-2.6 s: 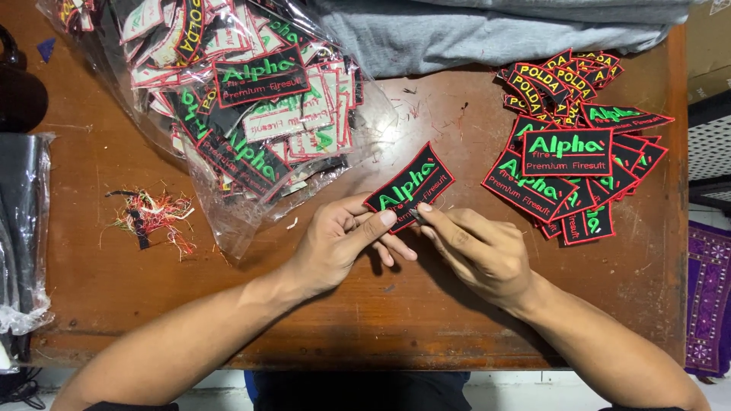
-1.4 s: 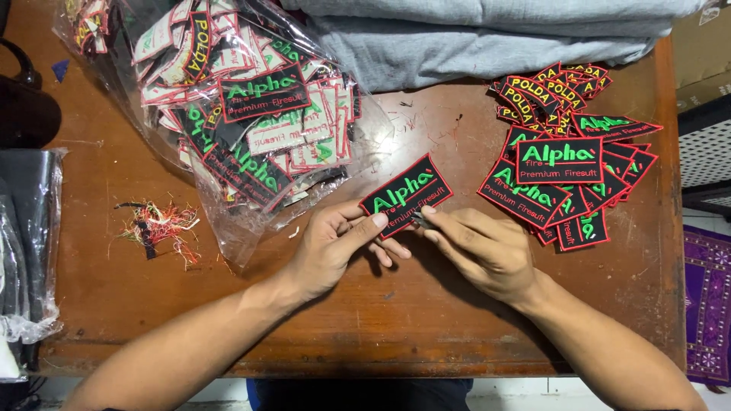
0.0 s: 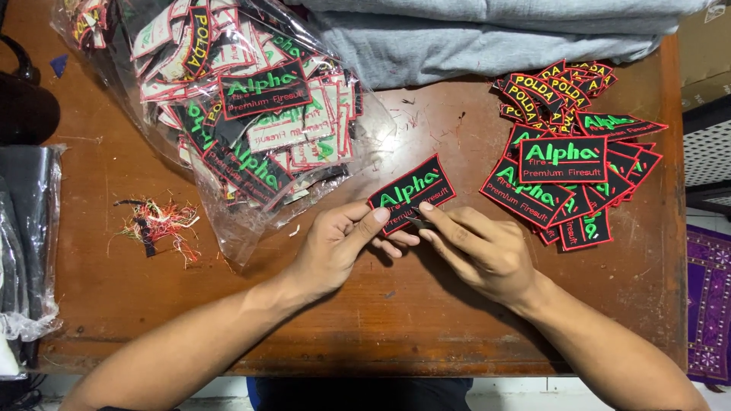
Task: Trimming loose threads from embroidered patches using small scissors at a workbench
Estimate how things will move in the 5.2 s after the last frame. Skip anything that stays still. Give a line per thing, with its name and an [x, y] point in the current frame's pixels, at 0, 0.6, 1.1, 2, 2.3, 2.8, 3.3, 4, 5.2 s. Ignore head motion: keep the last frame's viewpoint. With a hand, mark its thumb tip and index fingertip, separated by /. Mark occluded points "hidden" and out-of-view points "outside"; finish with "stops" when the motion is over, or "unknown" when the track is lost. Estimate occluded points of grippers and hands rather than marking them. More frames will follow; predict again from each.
small metal thread snips: [420, 221] [421, 222] [419, 224] [418, 229] [418, 229] [417, 228] [418, 229] [417, 229] [406, 241]
left hand: [387, 214]/[408, 215] [397, 226]/[410, 223] [399, 227]/[411, 230] [396, 225]/[407, 215] [397, 224]/[408, 214] [398, 225]/[407, 215] [399, 225]/[408, 217] [398, 227]/[410, 218] [387, 214]/[400, 220]
right hand: [428, 229]/[419, 211] [429, 231]/[419, 212] [429, 227]/[419, 218] [427, 235]/[414, 222] [427, 234]/[415, 223] [425, 237]/[415, 222] [423, 234]/[412, 223] [427, 233]/[414, 224] [417, 246]/[409, 234]

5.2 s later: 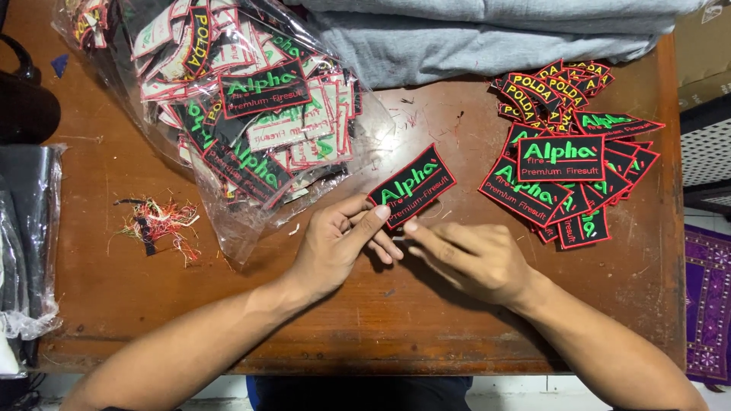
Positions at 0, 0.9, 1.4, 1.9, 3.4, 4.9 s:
black Alpha patch with red border: [412, 187] [395, 205] [404, 200] [406, 199] [405, 194] [401, 196]
small metal thread snips: [405, 239] [424, 216] [418, 222] [419, 222] [422, 217] [417, 223]
left hand: [386, 212]/[400, 218] [372, 223]/[366, 222] [391, 221]/[398, 199] [396, 217]/[406, 193] [398, 224]/[405, 200] [398, 218]/[407, 207]
right hand: [417, 244]/[408, 232] [430, 224]/[422, 203] [428, 228]/[416, 208] [425, 229]/[413, 208] [425, 226]/[420, 204] [425, 231]/[415, 215]

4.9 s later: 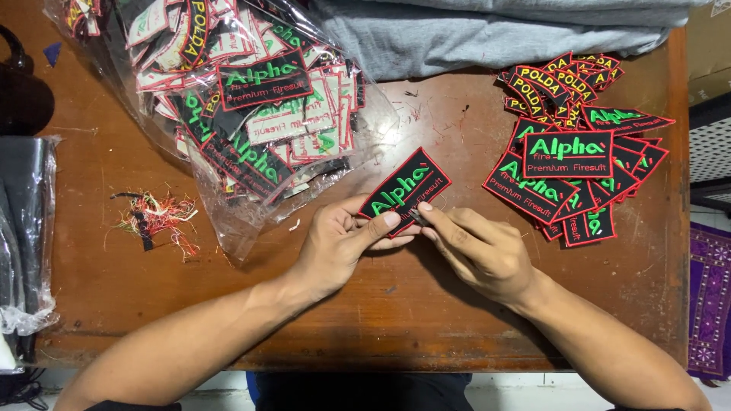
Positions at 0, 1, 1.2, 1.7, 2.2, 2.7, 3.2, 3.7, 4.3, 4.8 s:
small metal thread snips: [420, 220] [420, 222] [415, 226] [436, 206] [419, 223] [422, 219] [426, 217] stops
right hand: [428, 228]/[418, 211] [428, 223]/[417, 216] [427, 227]/[416, 220] [441, 212]/[437, 196] [431, 228]/[420, 211] [430, 224]/[418, 207] [433, 227]/[425, 206] [435, 224]/[432, 196] [431, 219]/[429, 201] [434, 222]/[429, 205]

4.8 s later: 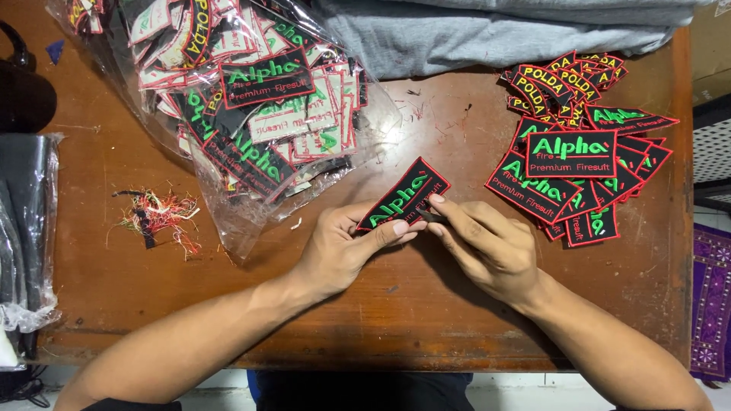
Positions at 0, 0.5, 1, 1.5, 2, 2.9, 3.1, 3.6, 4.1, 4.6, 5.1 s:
small metal thread snips: [431, 215] [427, 221] [427, 219] [422, 222] [423, 222] [422, 224] [420, 227] [424, 222] [421, 229] [432, 221] [427, 223]
right hand: [436, 221]/[431, 204] [434, 225]/[422, 212] [435, 223]/[423, 212] [429, 228]/[419, 217] [431, 227]/[421, 216] [430, 226]/[420, 221] [440, 227]/[426, 223] [433, 227]/[422, 216] [439, 231]/[423, 220] [441, 224]/[432, 209] [442, 232]/[428, 218]

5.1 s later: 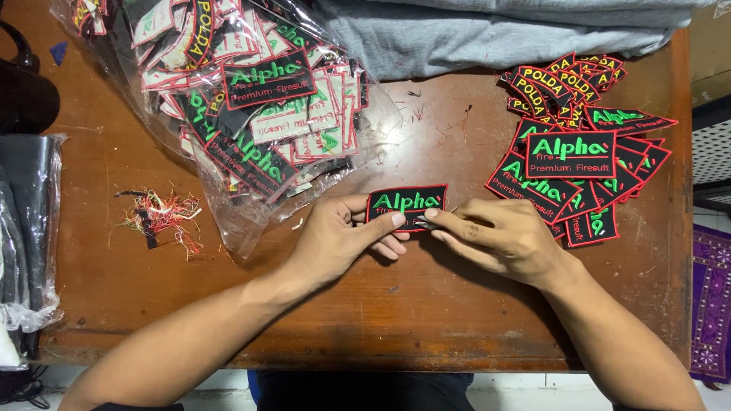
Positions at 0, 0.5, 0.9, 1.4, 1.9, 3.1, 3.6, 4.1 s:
black Alpha patch with red border: [407, 210] [407, 216] [408, 217] [407, 219] [408, 219] [406, 213] [405, 211] [387, 192]
small metal thread snips: [427, 224] [419, 235] [419, 237] [420, 238] [419, 239] [418, 233] [419, 231] [414, 241]
left hand: [405, 221]/[407, 219] [405, 222]/[409, 230] [408, 226]/[409, 233] [407, 226]/[408, 234] [407, 228]/[409, 235] [406, 223]/[409, 228] [406, 221]/[409, 223] [393, 209]/[389, 199]
right hand: [443, 233]/[428, 218] [434, 240]/[420, 229] [432, 242]/[417, 233] [432, 242]/[417, 233] [434, 242]/[420, 235] [432, 238]/[418, 227] [432, 236]/[420, 227] [429, 246]/[419, 238]

